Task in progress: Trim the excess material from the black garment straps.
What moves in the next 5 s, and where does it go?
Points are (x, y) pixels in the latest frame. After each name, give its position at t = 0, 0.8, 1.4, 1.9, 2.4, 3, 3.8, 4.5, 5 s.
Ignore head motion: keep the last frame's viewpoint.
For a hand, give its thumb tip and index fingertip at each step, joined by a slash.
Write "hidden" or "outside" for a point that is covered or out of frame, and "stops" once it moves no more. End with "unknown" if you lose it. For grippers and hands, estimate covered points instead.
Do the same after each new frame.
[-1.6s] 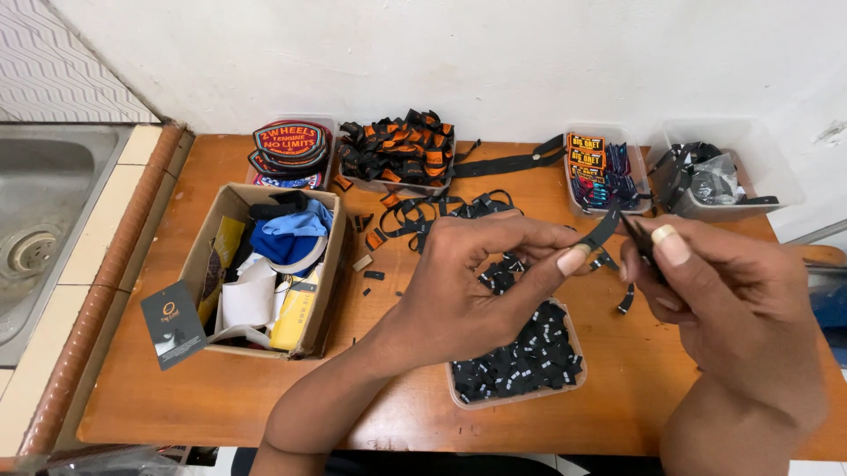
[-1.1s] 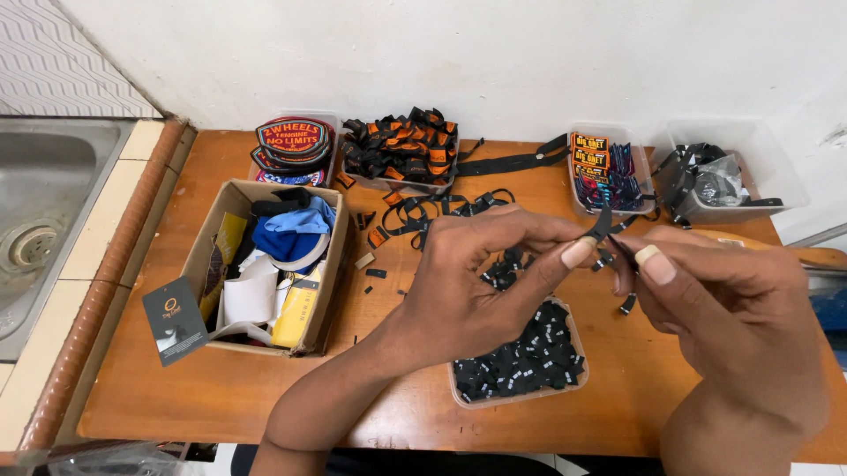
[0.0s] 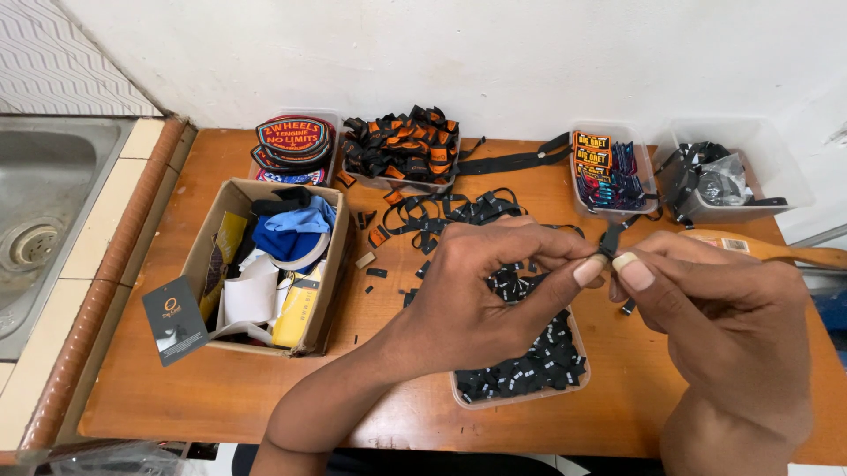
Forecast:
black thread snips: (614, 260) (674, 256) (700, 250) (617, 255) (615, 259) (626, 244) (719, 240) (627, 268) (628, 270)
black garment label strap: (609, 242) (603, 256) (613, 232) (607, 236) (612, 238) (600, 245) (630, 245) (590, 231) (617, 234)
left hand: (593, 268)/(596, 258) (603, 277)/(612, 207) (586, 259)/(597, 240) (583, 255)/(589, 244) (587, 260)/(590, 249) (588, 256)/(597, 246) (598, 271)/(607, 257) (590, 256)/(591, 248) (593, 265)/(594, 252)
right hand: (628, 263)/(642, 319) (628, 255)/(625, 255) (738, 216)/(654, 201) (637, 257)/(645, 312) (632, 254)/(638, 312) (650, 246)/(615, 262) (676, 223)/(668, 232) (657, 252)/(644, 320) (655, 257)/(642, 319)

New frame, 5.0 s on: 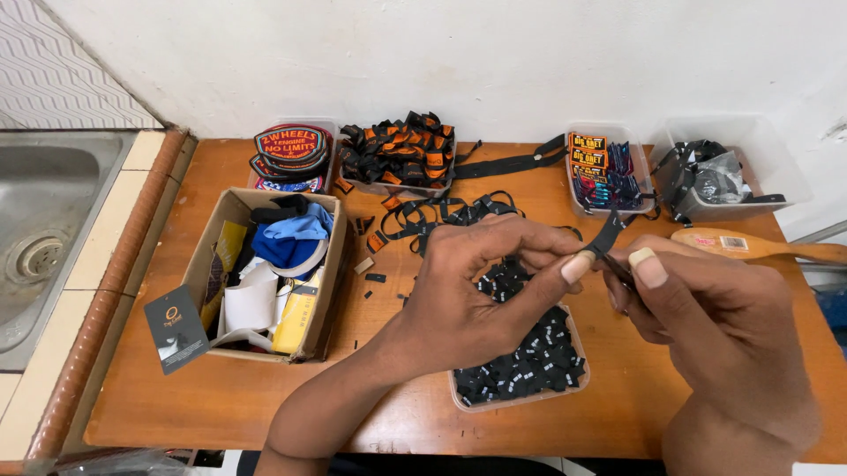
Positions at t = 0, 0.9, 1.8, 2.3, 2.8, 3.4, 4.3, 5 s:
black thread snips: (619, 271) (610, 265) (656, 260) (685, 239) (714, 233) (630, 250) (604, 249) (639, 233)
black garment label strap: (605, 235) (606, 239) (594, 255) (598, 252) (619, 261) (589, 224) (596, 233) (586, 240)
left hand: (581, 267)/(583, 254) (582, 265)/(583, 256) (592, 269)/(596, 210) (591, 282)/(611, 227) (581, 295)/(585, 299) (563, 247)/(576, 235) (571, 251)/(572, 250) (570, 253)/(577, 239)
right hand: (645, 258)/(635, 319) (630, 252)/(623, 319) (614, 258)/(625, 276) (647, 234)/(643, 242) (668, 222)/(677, 251) (660, 247)/(612, 254) (626, 241)/(651, 322) (650, 249)/(621, 223)

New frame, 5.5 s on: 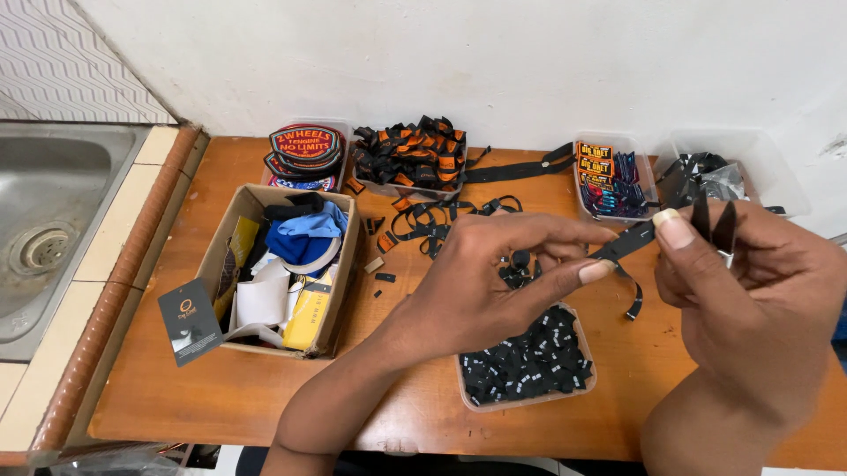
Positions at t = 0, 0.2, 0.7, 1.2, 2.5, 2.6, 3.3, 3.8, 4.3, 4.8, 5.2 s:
black thread snips: (713, 231) (714, 232) (637, 258) (623, 258) (655, 250) (659, 249) (655, 252) (620, 262) (614, 263) (632, 262) (669, 240)
black garment label strap: (622, 245) (627, 243) (607, 235) (622, 235) (594, 249) (596, 251) (610, 227) (614, 238) (601, 252) stops
left hand: (600, 272)/(613, 237) (599, 271)/(601, 262) (591, 254)/(592, 254) (593, 260)/(593, 255) (596, 267)/(598, 225) (598, 270)/(602, 220) (589, 259)/(586, 253) (592, 268)/(590, 255) (593, 269)/(591, 265) (591, 270)/(587, 258) (594, 271)/(609, 237)
right hand: (671, 219)/(666, 227) (673, 219)/(666, 226) (664, 253)/(614, 267) (644, 255)/(632, 305) (620, 248)/(616, 257) (617, 248)/(629, 270) (680, 236)/(630, 223) (642, 254)/(638, 309) (632, 255)/(631, 301) (658, 254)/(620, 264) (676, 253)/(645, 235)

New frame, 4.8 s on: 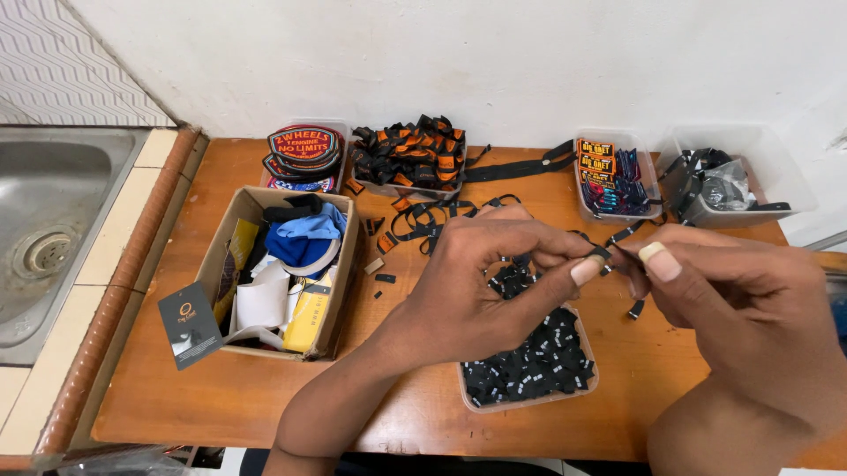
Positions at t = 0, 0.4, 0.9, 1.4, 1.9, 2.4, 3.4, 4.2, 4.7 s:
black thread snips: (634, 259) (671, 236) (670, 243) (660, 277) (669, 281) (685, 261) (749, 254) (636, 264) (624, 257)
black garment label strap: (600, 255) (599, 250) (590, 260) (579, 271) (581, 278) (573, 234) (622, 245) (612, 231) (610, 237)
left hand: (591, 268)/(587, 256) (594, 269)/(609, 234) (597, 272)/(625, 219) (567, 274)/(576, 257) (562, 275)/(572, 251) (563, 255)/(572, 193) (594, 272)/(606, 180) (581, 256)/(583, 177) (587, 256)/(594, 180)
right hand: (659, 251)/(622, 261) (678, 249)/(647, 232) (640, 245)/(627, 229) (591, 283)/(584, 237) (603, 279)/(607, 272) (616, 261)/(619, 215) (670, 226)/(659, 234) (661, 251)/(633, 307) (647, 251)/(632, 307)

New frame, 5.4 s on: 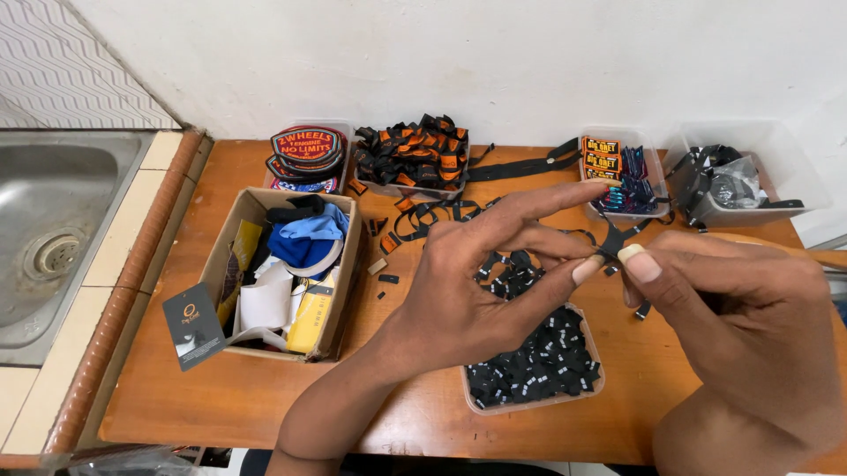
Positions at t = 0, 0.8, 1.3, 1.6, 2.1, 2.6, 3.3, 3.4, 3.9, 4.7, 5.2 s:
black thread snips: (618, 262) (660, 251) (666, 257) (711, 242) (678, 251) (622, 263) (613, 260) (613, 260) (640, 248) (706, 236) (641, 258)
left hand: (591, 262)/(597, 184) (585, 262)/(584, 207) (589, 262)/(583, 227) (599, 279)/(620, 216) (585, 259)/(593, 247) (589, 263)/(592, 252) (587, 266)/(597, 259) (588, 267)/(597, 261) (589, 264)/(596, 238) (599, 279)/(603, 270) (593, 261)/(597, 248)
right hand: (638, 252)/(653, 319) (648, 264)/(641, 238) (615, 249)/(627, 255) (653, 221)/(658, 231) (710, 224)/(641, 215) (647, 248)/(627, 295) (635, 252)/(633, 302) (632, 250)/(640, 304) (670, 229)/(619, 241) (660, 227)/(663, 231) (669, 249)/(627, 274)

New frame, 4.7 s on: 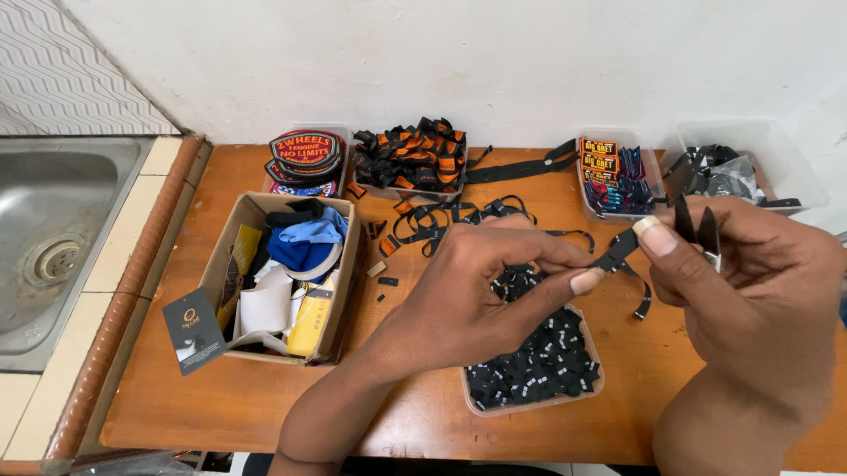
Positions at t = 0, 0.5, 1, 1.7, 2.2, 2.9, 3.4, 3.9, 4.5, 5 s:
black thread snips: (699, 235) (634, 257) (617, 261) (611, 258) (606, 256) (659, 252) (705, 230) (625, 260) (613, 257) (623, 244)
black garment label strap: (615, 251) (603, 228) (613, 238) (606, 239) (596, 249) (592, 260) (623, 249) (605, 235) (608, 237) (595, 249)
left hand: (592, 279)/(596, 270) (585, 261)/(590, 248) (588, 264)/(594, 262) (588, 263)/(591, 256) (587, 266)/(593, 259) (596, 275)/(600, 233) (594, 274)/(594, 263) (585, 258)/(584, 253) stops
right hand: (653, 226)/(656, 230) (662, 248)/(622, 273) (638, 249)/(637, 307) (632, 244)/(646, 316) (621, 244)/(626, 299) (614, 250)/(630, 279) (668, 218)/(676, 254) (650, 247)/(623, 291) (633, 247)/(625, 304) (653, 233)/(626, 286)

